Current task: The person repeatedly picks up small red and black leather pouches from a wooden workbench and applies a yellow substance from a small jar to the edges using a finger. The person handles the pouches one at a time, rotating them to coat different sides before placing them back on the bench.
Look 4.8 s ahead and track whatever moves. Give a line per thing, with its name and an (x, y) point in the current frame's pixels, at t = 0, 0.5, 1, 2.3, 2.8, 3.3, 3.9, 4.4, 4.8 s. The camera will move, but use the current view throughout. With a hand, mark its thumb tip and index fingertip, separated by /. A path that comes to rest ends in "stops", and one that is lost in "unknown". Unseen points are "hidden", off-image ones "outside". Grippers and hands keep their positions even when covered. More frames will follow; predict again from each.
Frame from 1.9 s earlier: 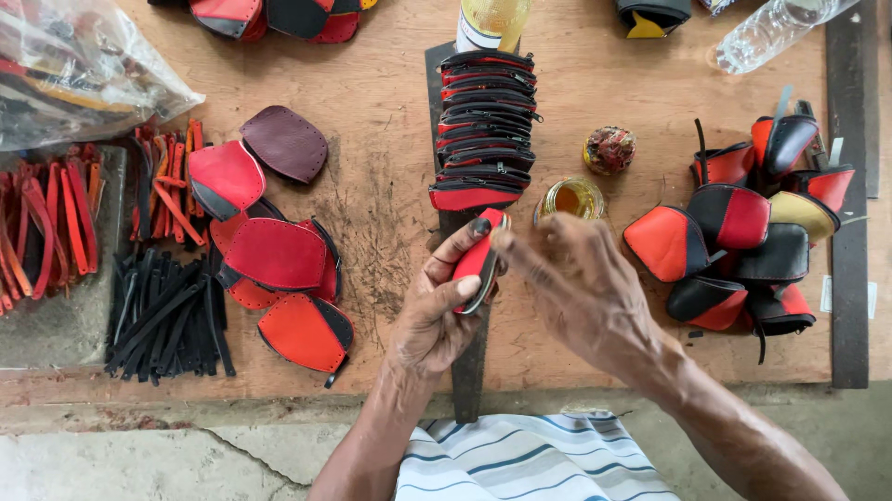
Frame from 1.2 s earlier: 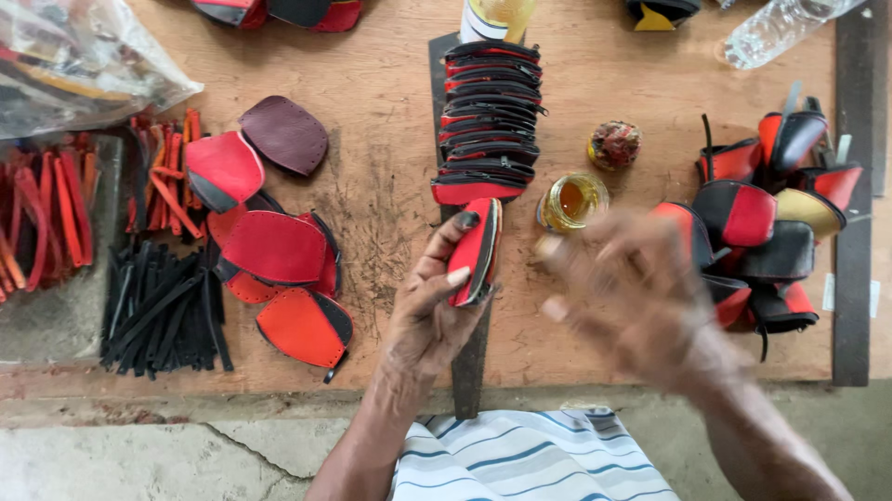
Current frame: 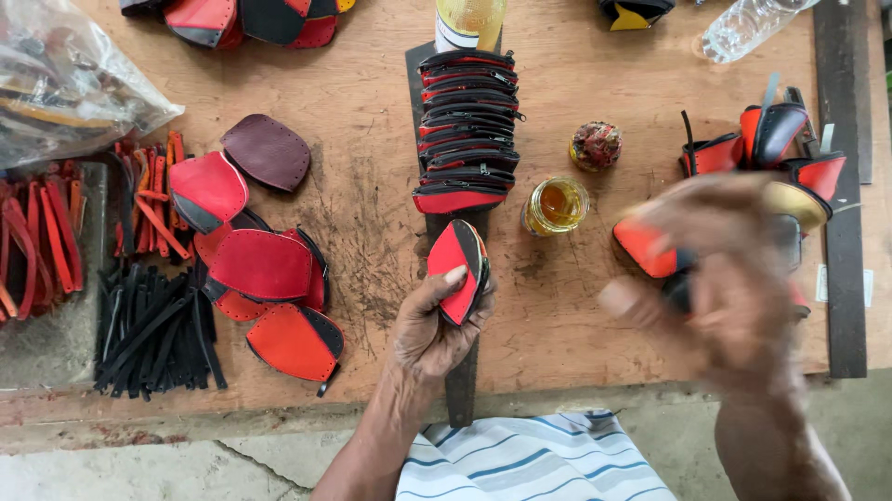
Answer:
red and black leather pouch: (457, 271) (452, 259) (448, 253) (466, 280) (434, 311) (435, 311) (438, 304) (434, 300) (436, 295)
left hand: (455, 270)/(473, 260) (450, 259)/(461, 251) (446, 251)/(459, 238) (453, 290)/(463, 259) (443, 311)/(454, 283) (444, 314)/(455, 287) (443, 301)/(455, 270) (440, 296)/(450, 265) (438, 292)/(446, 256)
right hand: (611, 288)/(634, 212) (515, 323)/(486, 266) (538, 307)/(473, 284) (564, 265)/(569, 207) (525, 307)/(495, 272) (543, 291)/(496, 274) (534, 296)/(492, 300) (542, 290)/(496, 291) (563, 281)/(494, 268)

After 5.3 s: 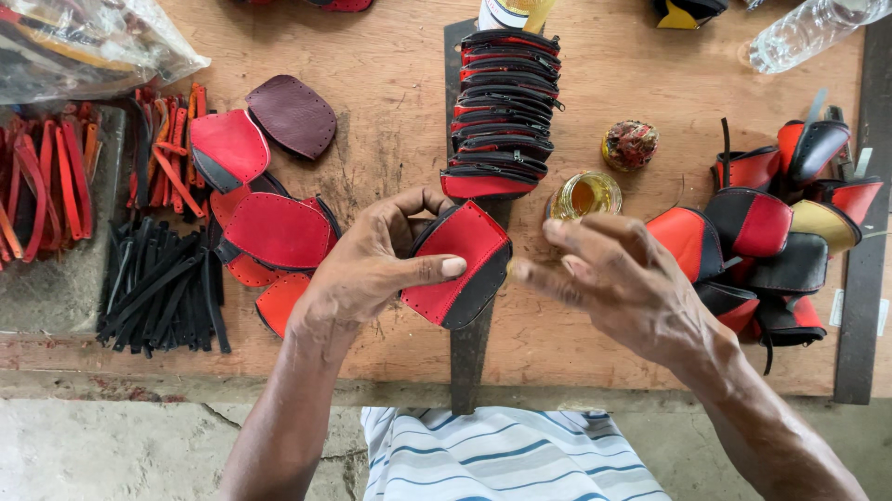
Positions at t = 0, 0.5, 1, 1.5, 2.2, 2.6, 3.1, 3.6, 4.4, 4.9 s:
red and black leather pouch: (456, 264) (457, 260) (457, 252) (453, 241) (444, 221) (440, 216) (438, 210) (441, 208) (495, 269) (467, 266)
left hand: (462, 266)/(459, 220) (464, 263)/(455, 217) (463, 252)/(454, 204) (456, 238)/(446, 195) (446, 220)/(441, 176) (444, 213)/(434, 169) (441, 209)/(432, 169) (444, 206)/(432, 166) (459, 277)/(469, 246) (448, 283)/(451, 247)
right hand: (563, 279)/(521, 271) (554, 315)/(516, 315) (568, 318)/(504, 293) (544, 306)/(508, 258) (539, 276)/(517, 224) (563, 286)/(494, 258) (551, 300)/(488, 263) (541, 299)/(484, 261) (609, 251)/(599, 206) (637, 266)/(641, 227)

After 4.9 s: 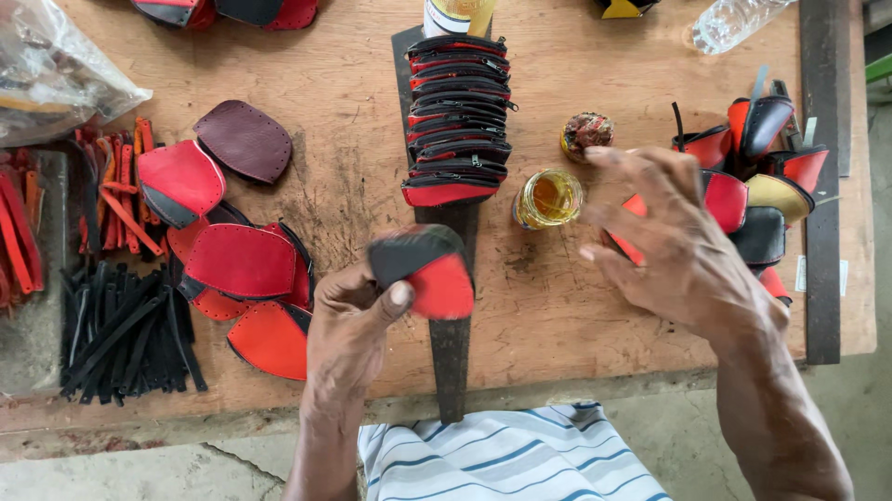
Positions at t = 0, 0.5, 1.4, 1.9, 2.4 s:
red and black leather pouch: (424, 271) (428, 306) (423, 321) (419, 306) (417, 294)
left hand: (407, 291)/(406, 255) (429, 304)/(443, 271) (427, 324)/(445, 290) (418, 306)/(435, 268) (408, 296)/(414, 252)
right hand: (592, 250)/(590, 212) (527, 341)/(504, 254) (523, 355)/(500, 296) (518, 347)/(479, 276) (520, 339)/(490, 262)

